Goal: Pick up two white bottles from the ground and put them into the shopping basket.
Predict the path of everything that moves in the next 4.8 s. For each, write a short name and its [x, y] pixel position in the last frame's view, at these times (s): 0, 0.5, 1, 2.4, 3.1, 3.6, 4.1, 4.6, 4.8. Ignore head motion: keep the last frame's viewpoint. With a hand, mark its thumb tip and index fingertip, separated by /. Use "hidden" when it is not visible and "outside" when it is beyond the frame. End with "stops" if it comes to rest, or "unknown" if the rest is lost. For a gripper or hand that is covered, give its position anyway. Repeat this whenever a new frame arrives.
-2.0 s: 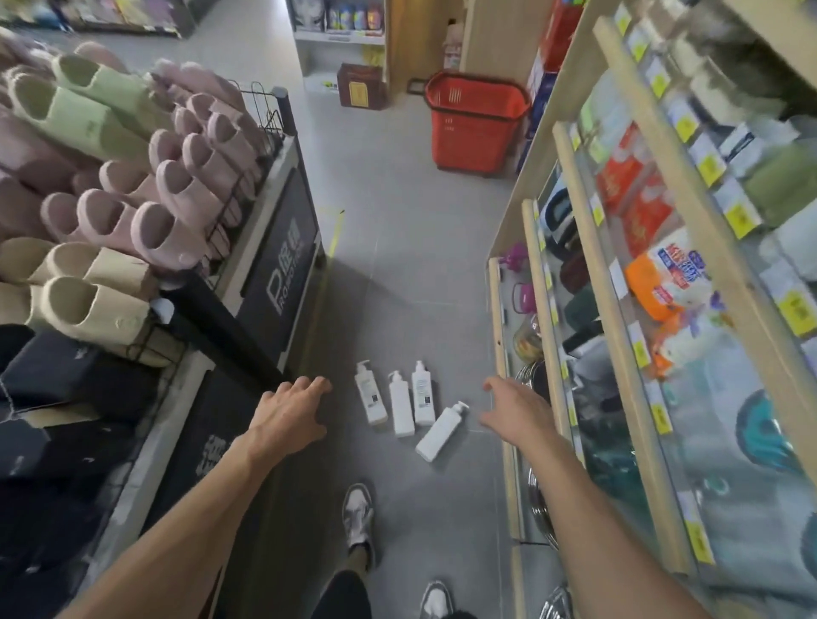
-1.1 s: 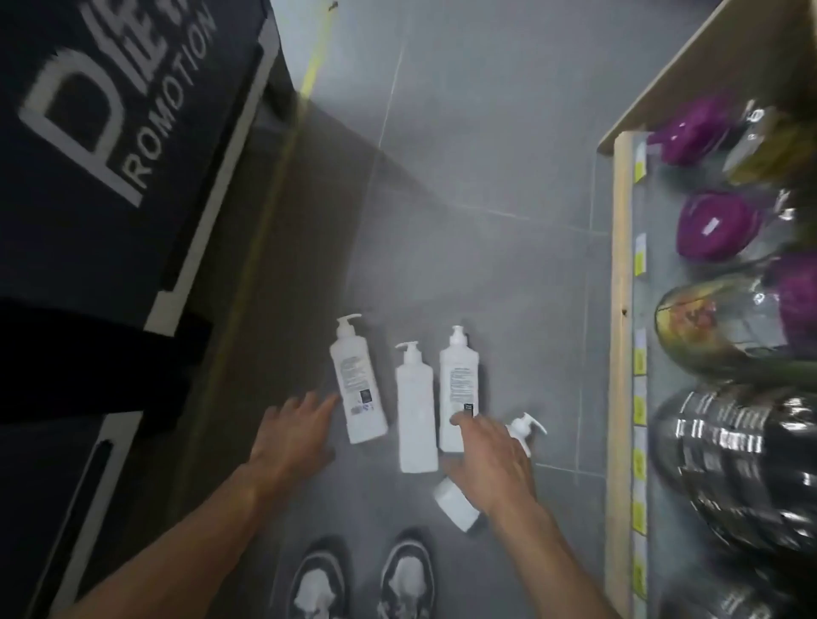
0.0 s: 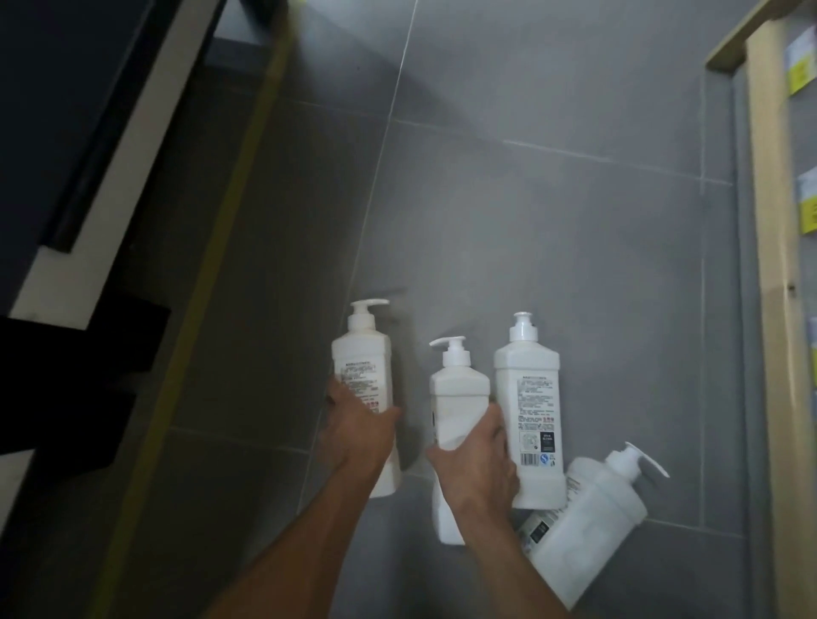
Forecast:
white pump bottle: [365, 398] [290, 391] hidden hidden hidden hidden hidden hidden hidden
white pump bottle: [460, 434] [571, 441] hidden hidden hidden hidden hidden hidden hidden
left hand: [393, 409]/[335, 385] [376, 448]/[203, 331] unknown
right hand: [429, 443]/[484, 413] [531, 464]/[680, 360] unknown

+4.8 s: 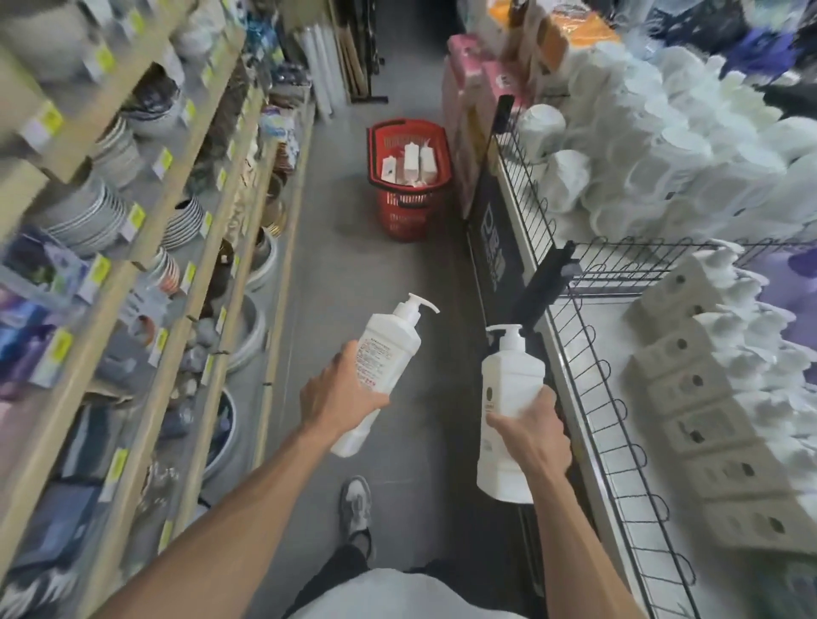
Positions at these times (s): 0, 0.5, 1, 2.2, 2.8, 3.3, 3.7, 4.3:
white pump bottle: [378, 371] [328, 295] [319, 238] [332, 114] [351, 87] [368, 93] [373, 115] [385, 154]
white pump bottle: [509, 416] [467, 345] [438, 266] [415, 162] [420, 137] [421, 143] [419, 163] [416, 189]
left hand: [385, 397]/[357, 350] [318, 296]/[292, 258] [319, 219]/[295, 194] [332, 80]/[320, 68] [353, 51]/[344, 39] [366, 53]/[361, 44] [377, 78]/[370, 71] [393, 124]/[384, 120]
right hand: [489, 413]/[533, 398] [422, 314]/[463, 301] [397, 217]/[429, 205] [381, 91]/[404, 83] [390, 64]/[413, 59] [394, 63]/[417, 61] [396, 92]/[416, 88] [400, 125]/[418, 128]

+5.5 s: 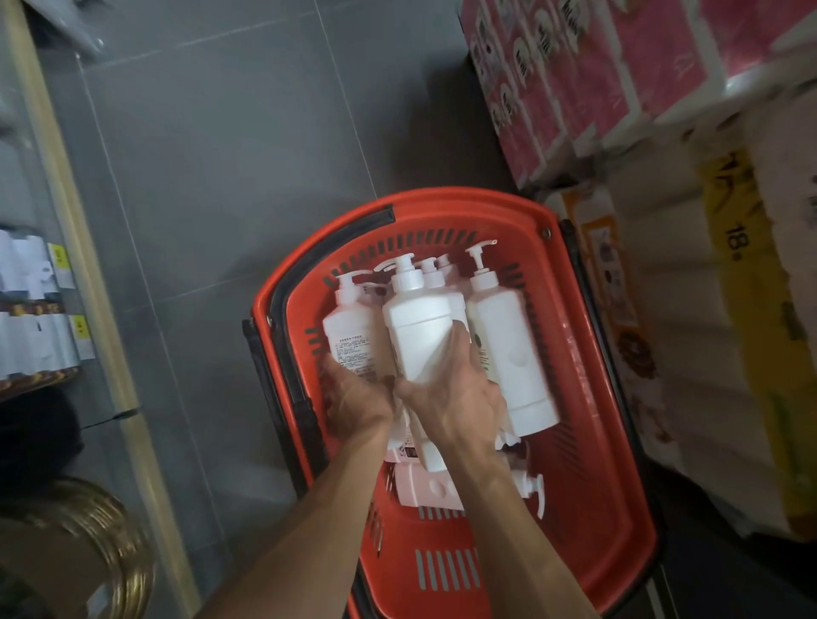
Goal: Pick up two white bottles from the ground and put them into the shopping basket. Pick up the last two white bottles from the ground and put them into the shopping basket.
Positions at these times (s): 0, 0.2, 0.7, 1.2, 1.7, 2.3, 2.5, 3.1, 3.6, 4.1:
white pump bottle: [423, 357] [422, 356] [397, 338] [414, 355] [414, 355] [414, 355] [414, 355] hidden hidden hidden
left hand: [385, 378]/[330, 356] [385, 375]/[338, 355] [344, 393]/[325, 343] [367, 408]/[362, 331] [526, 587]/[626, 415] unknown
right hand: [397, 377]/[451, 334] [395, 376]/[450, 334] [364, 370]/[420, 339] [419, 386]/[456, 351] outside/[763, 521] unknown

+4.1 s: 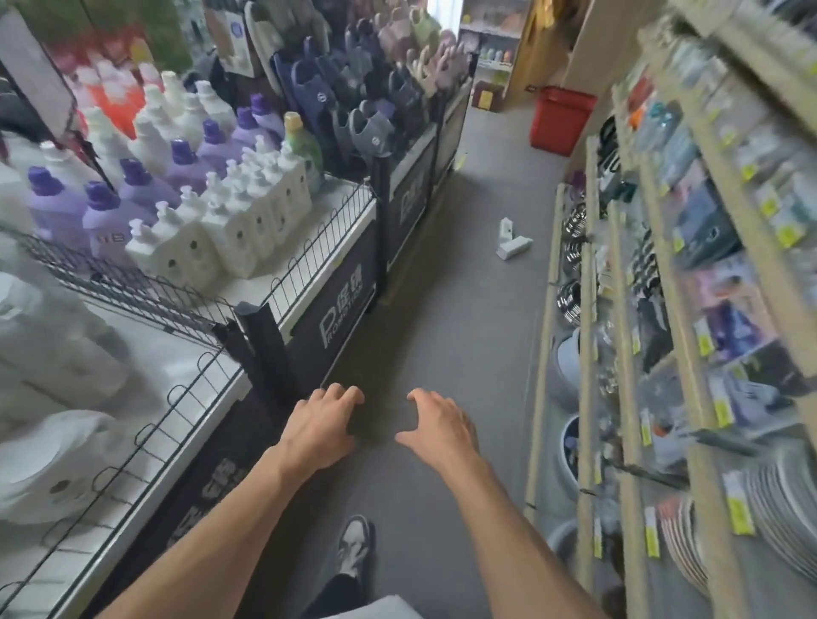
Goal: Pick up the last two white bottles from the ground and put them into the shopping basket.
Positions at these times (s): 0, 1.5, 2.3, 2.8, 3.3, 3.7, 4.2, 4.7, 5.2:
left hand: [355, 436]/[361, 395] [454, 223]/[460, 205] [482, 155]/[490, 143] [507, 127]/[511, 119] [506, 110]/[511, 104] [520, 96]/[528, 92] [537, 112]/[543, 109] [518, 171]/[523, 170] [508, 222]/[502, 221]
right hand: [398, 432]/[410, 394] [509, 226]/[517, 213] [528, 163]/[536, 155] [544, 136]/[551, 131] [539, 118]/[544, 116] [542, 105]/[549, 104] [551, 122]/[558, 122] [532, 180]/[539, 182] [511, 229]/[520, 229]

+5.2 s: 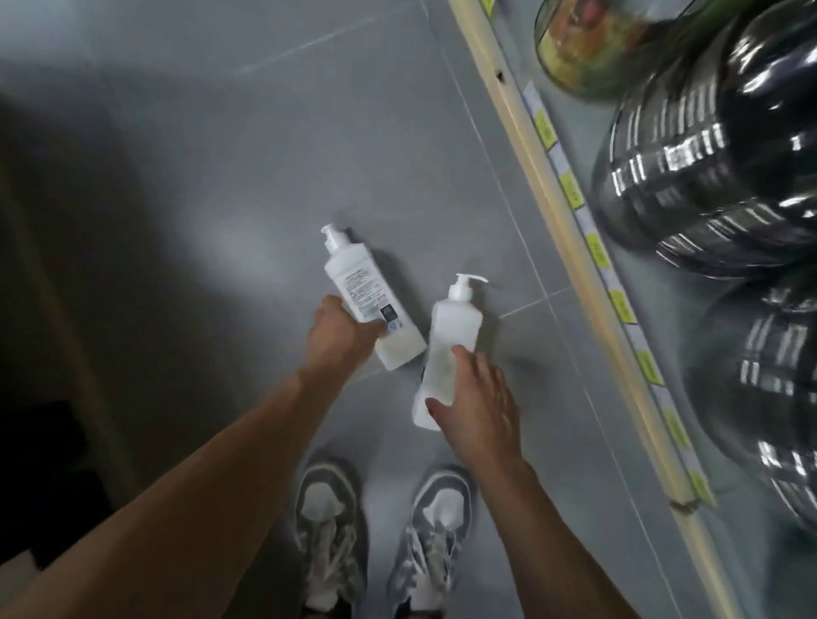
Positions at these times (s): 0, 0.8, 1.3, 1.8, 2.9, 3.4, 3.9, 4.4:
white pump bottle: [374, 301] [374, 297] [342, 318] [185, 262] hidden hidden hidden hidden
white pump bottle: [447, 355] [448, 351] [451, 355] [455, 298] hidden hidden hidden hidden
left hand: [382, 323]/[344, 305] [397, 286]/[356, 281] [359, 316]/[323, 301] [243, 270]/[147, 235] unknown
right hand: [430, 396]/[456, 347] [420, 358]/[470, 343] [423, 361]/[466, 351] [398, 319]/[493, 277] unknown

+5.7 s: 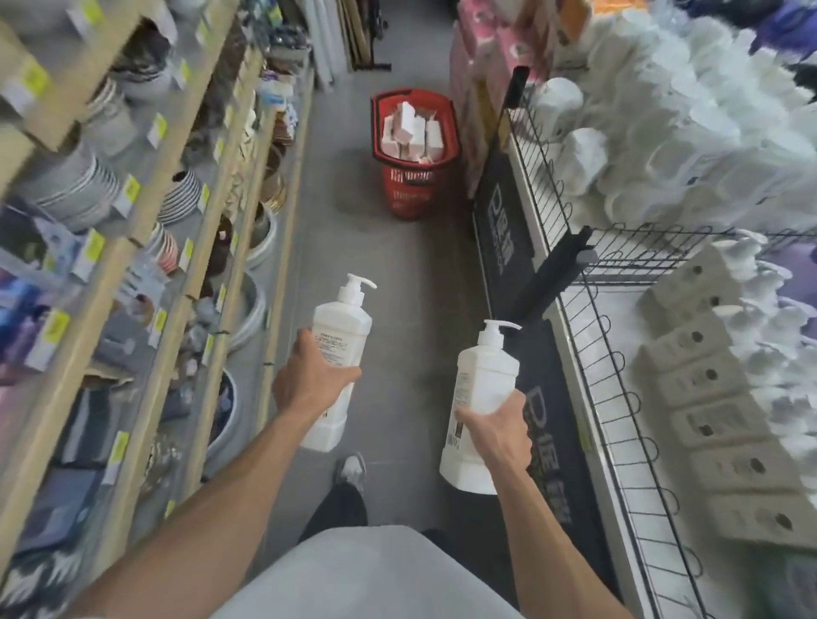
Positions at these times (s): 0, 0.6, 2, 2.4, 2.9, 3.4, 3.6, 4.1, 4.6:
white pump bottle: [334, 364] [288, 222] [337, 45] [349, 19] [368, 25] [380, 64] [382, 77] [390, 96] [390, 103]
white pump bottle: [481, 408] [408, 252] [403, 72] [409, 52] [423, 46] [424, 83] [426, 92] [425, 107] [424, 114]
left hand: [354, 367]/[314, 341] [305, 222]/[274, 203] [349, 46]/[332, 38] [360, 22]/[345, 14] [377, 29]/[363, 21] [387, 66]/[376, 62] [389, 79]/[378, 75] [399, 96]/[386, 96] [399, 102]/[386, 103]
right hand: [458, 405]/[499, 392] [388, 247]/[426, 240] [391, 67]/[416, 71] [397, 48]/[422, 50] [411, 45]/[432, 45] [414, 82]/[432, 83] [416, 93]/[434, 91] [416, 107]/[433, 108] [418, 114]/[433, 114]

